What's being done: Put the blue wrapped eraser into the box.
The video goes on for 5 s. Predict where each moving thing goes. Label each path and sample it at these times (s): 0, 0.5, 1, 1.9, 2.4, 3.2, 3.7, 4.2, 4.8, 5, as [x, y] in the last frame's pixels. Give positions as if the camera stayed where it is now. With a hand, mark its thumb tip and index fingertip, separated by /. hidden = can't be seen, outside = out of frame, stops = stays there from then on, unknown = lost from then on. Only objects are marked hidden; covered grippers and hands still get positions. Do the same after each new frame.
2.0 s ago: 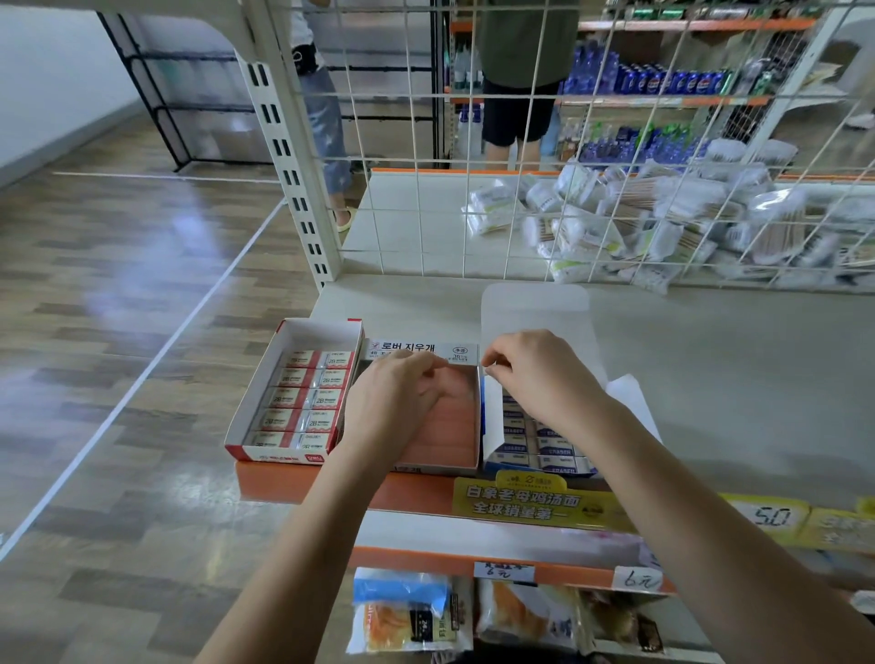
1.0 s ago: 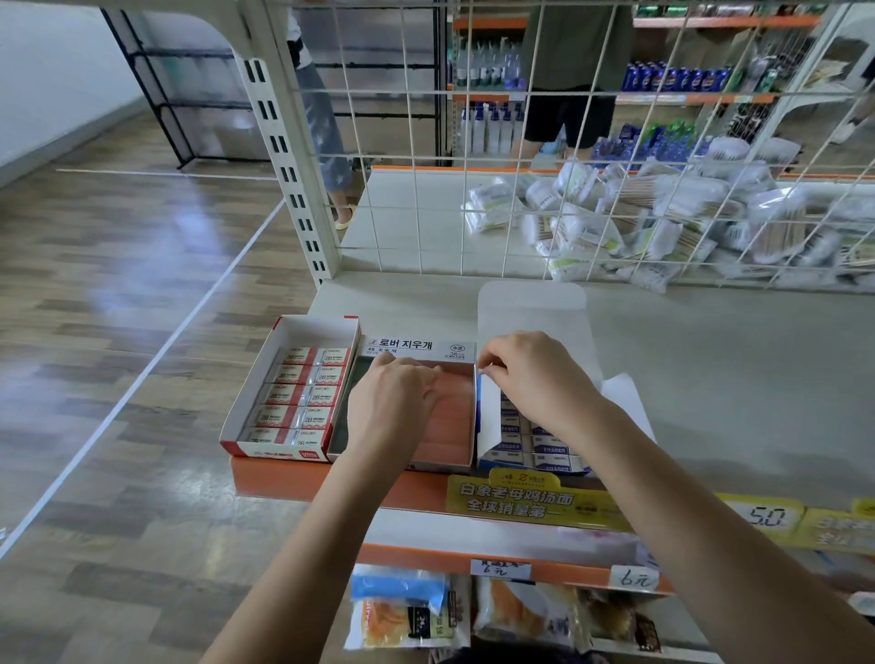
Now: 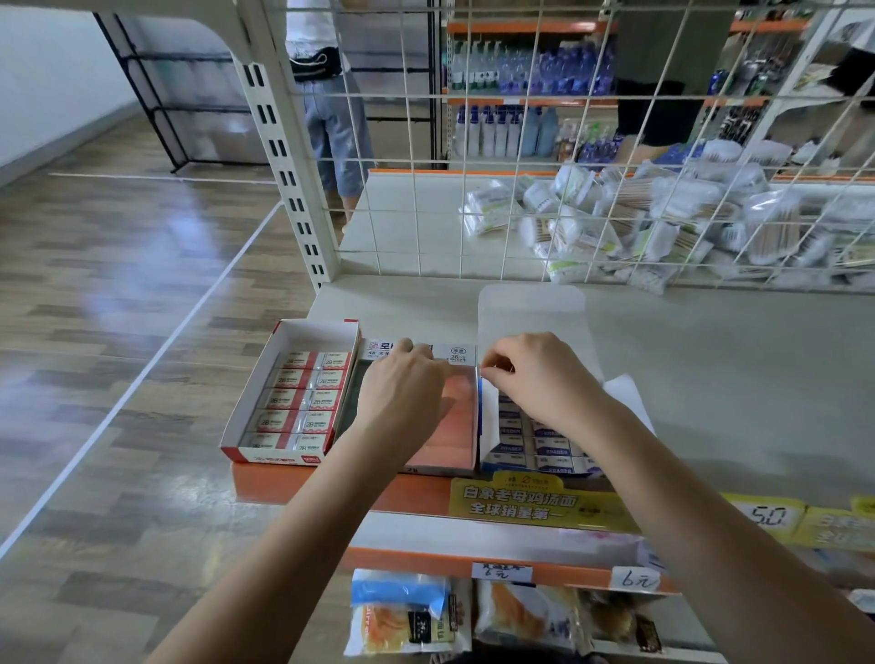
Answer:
left hand: [460, 381]/[459, 352] [458, 377]/[450, 358] [461, 382]/[462, 356] [466, 392]/[484, 360] [474, 385]/[476, 357] [461, 388]/[462, 385] [470, 373]/[468, 372] [492, 336]/[491, 323] outside outside
right hand: [482, 361]/[481, 367] [479, 369]/[481, 367] [483, 371]/[482, 365] [483, 370]/[480, 364] [485, 368]/[480, 364] [483, 371]/[479, 364] [478, 368]/[472, 364] [516, 336]/[513, 317] outside outside

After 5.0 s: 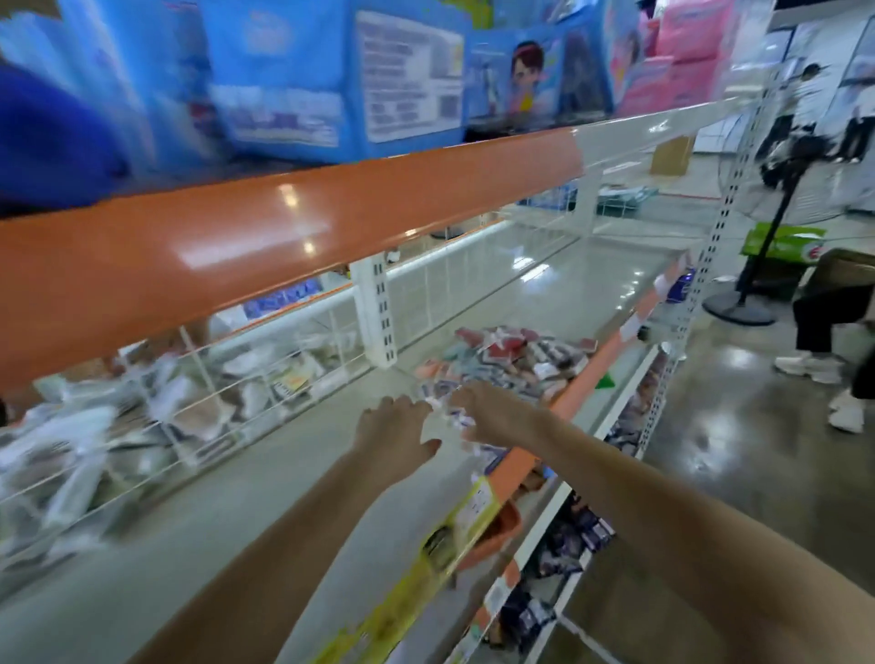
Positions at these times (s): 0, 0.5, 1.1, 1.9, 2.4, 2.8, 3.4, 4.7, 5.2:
blue wrapped eraser: hidden hidden hidden [398, 424] [192, 623] outside outside outside outside
blue wrapped eraser: hidden hidden hidden [451, 428] [272, 559] outside outside outside outside
left hand: [440, 434]/[427, 401] [458, 395]/[449, 386] [450, 397]/[445, 391] [401, 419]/[405, 436] [164, 617]/[172, 616] outside outside outside outside
right hand: [464, 422]/[448, 397] [486, 409]/[486, 384] [498, 403]/[494, 387] [463, 422]/[454, 423] [293, 557]/[282, 548] outside outside outside outside

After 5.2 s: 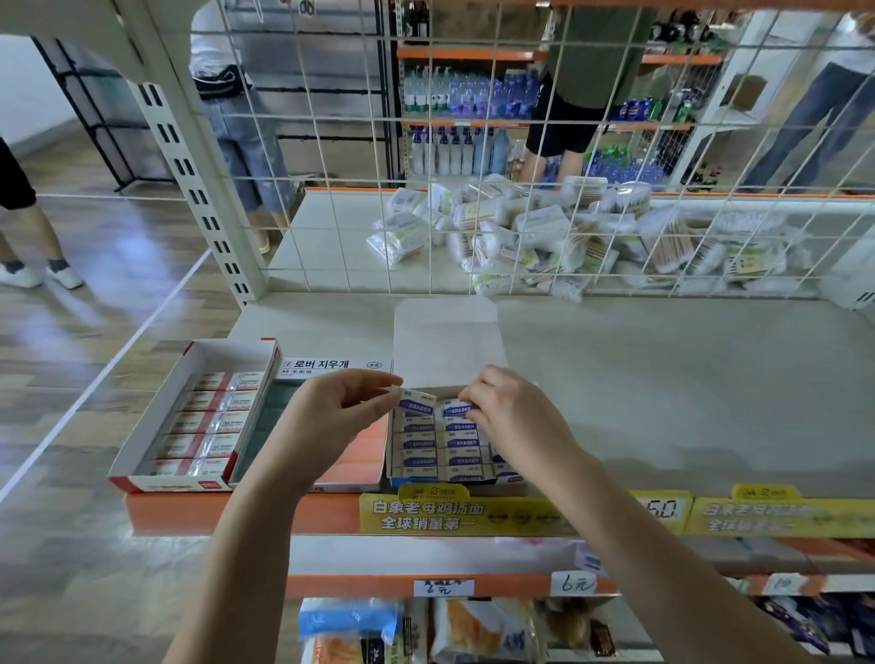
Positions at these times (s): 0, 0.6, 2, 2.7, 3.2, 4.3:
blue wrapped eraser: [416, 403] [423, 405] [412, 405] [485, 405] [481, 403] hidden
left hand: [395, 389]/[403, 376] [399, 401]/[412, 385] [387, 398]/[401, 383] [477, 389]/[481, 377] [489, 390]/[484, 385] [659, 355]/[648, 319]
right hand: [468, 404]/[462, 397] [465, 401]/[462, 393] [455, 400]/[454, 402] [525, 376]/[528, 355] [524, 380]/[521, 377] [672, 383]/[667, 351]

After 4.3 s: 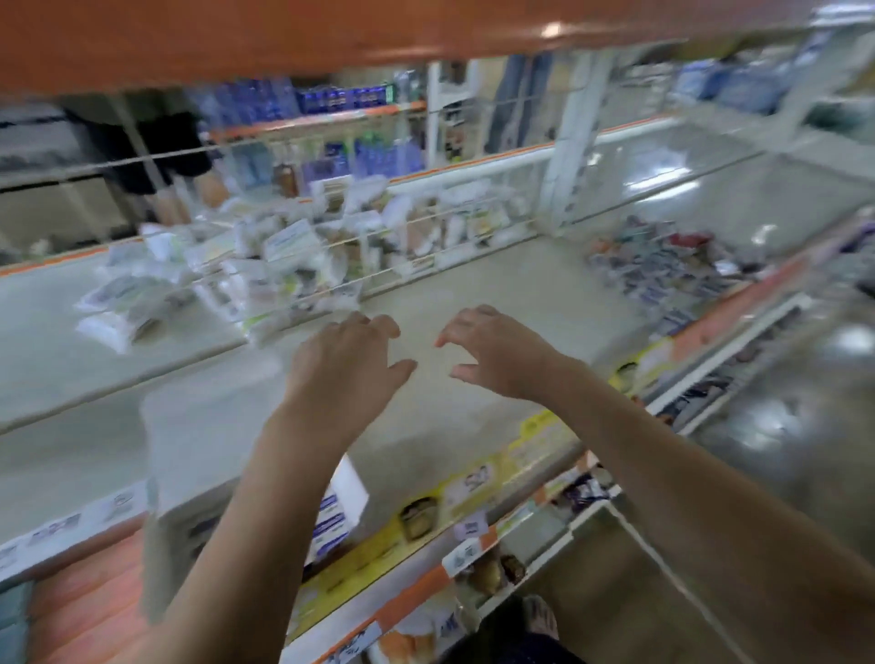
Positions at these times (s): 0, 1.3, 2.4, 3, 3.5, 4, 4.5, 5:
blue wrapped eraser: hidden hidden [405, 392] [221, 501] [236, 508] [244, 495] [251, 493] hidden
blue wrapped eraser: hidden [667, 289] [458, 361] [284, 484] [299, 492] [301, 486] stops
left hand: [416, 352]/[399, 319] [640, 304]/[632, 292] [398, 409]/[397, 392] [208, 519]/[199, 499] [227, 499]/[222, 480] [230, 477]/[226, 464] [227, 481]/[230, 470] [270, 443]/[269, 430]
right hand: [445, 364]/[433, 336] [670, 295]/[660, 281] [469, 369]/[455, 354] [293, 476]/[269, 465] [300, 479]/[286, 468] [331, 499]/[312, 487] [323, 458]/[312, 433] [335, 432]/[328, 412]

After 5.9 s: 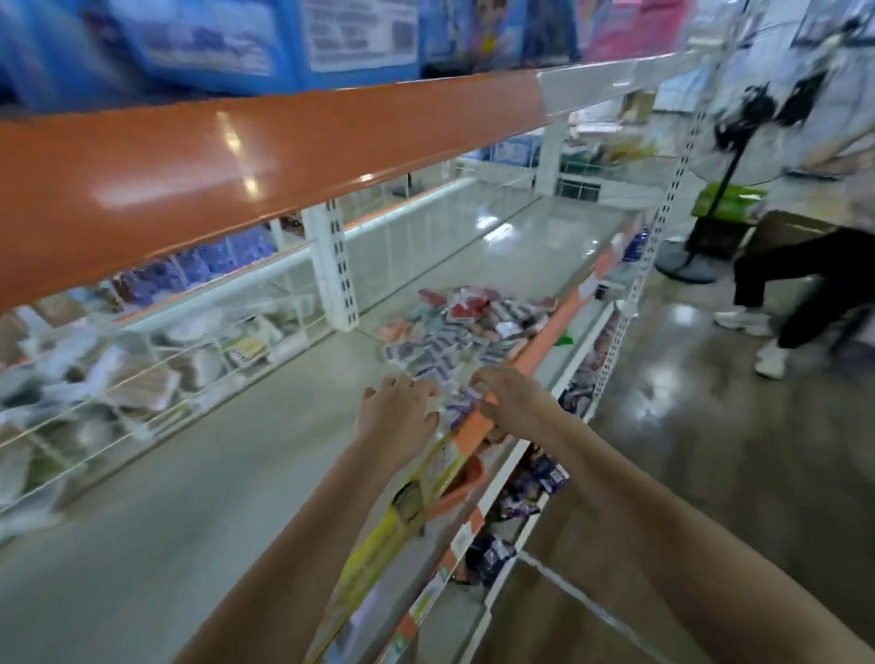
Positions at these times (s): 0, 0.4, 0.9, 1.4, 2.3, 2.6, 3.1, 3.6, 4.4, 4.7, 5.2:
blue wrapped eraser: hidden hidden [420, 374] [385, 393] outside outside outside outside outside outside outside
blue wrapped eraser: hidden [491, 356] [481, 362] [439, 382] outside outside outside outside outside stops
left hand: [437, 405]/[430, 383] [428, 374]/[422, 357] [418, 372]/[414, 361] [380, 398]/[383, 387] outside outside outside outside outside outside outside
right hand: [473, 398]/[469, 378] [497, 361]/[497, 351] [489, 361]/[486, 342] [440, 385]/[439, 372] outside outside outside outside outside outside outside

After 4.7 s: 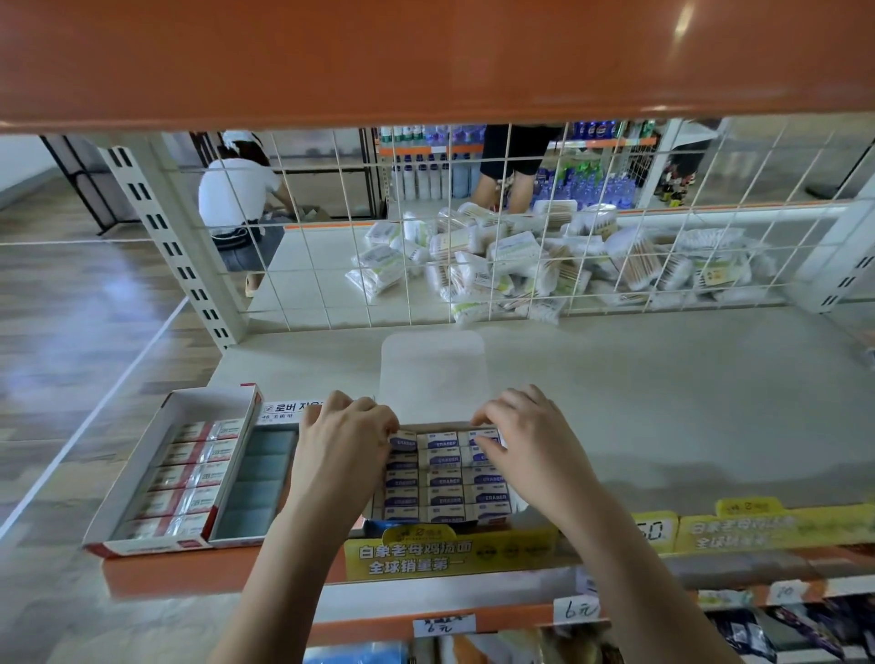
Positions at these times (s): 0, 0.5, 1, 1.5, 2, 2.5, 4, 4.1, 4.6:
blue wrapped eraser: hidden hidden hidden hidden hidden hidden [643, 400] [584, 413] [401, 438]
blue wrapped eraser: hidden hidden hidden hidden hidden hidden [715, 395] [652, 400] [458, 419]
left hand: [398, 414]/[403, 407] [410, 421]/[400, 414] [419, 417]/[415, 404] [728, 406]/[713, 379] outside outside [629, 412]/[641, 393] [572, 425]/[581, 403] [391, 452]/[394, 425]
right hand: [471, 428]/[470, 414] [477, 427]/[473, 413] [481, 425]/[478, 407] [732, 413]/[725, 379] outside outside [718, 397]/[705, 378] [657, 405]/[642, 384] [457, 420]/[442, 398]

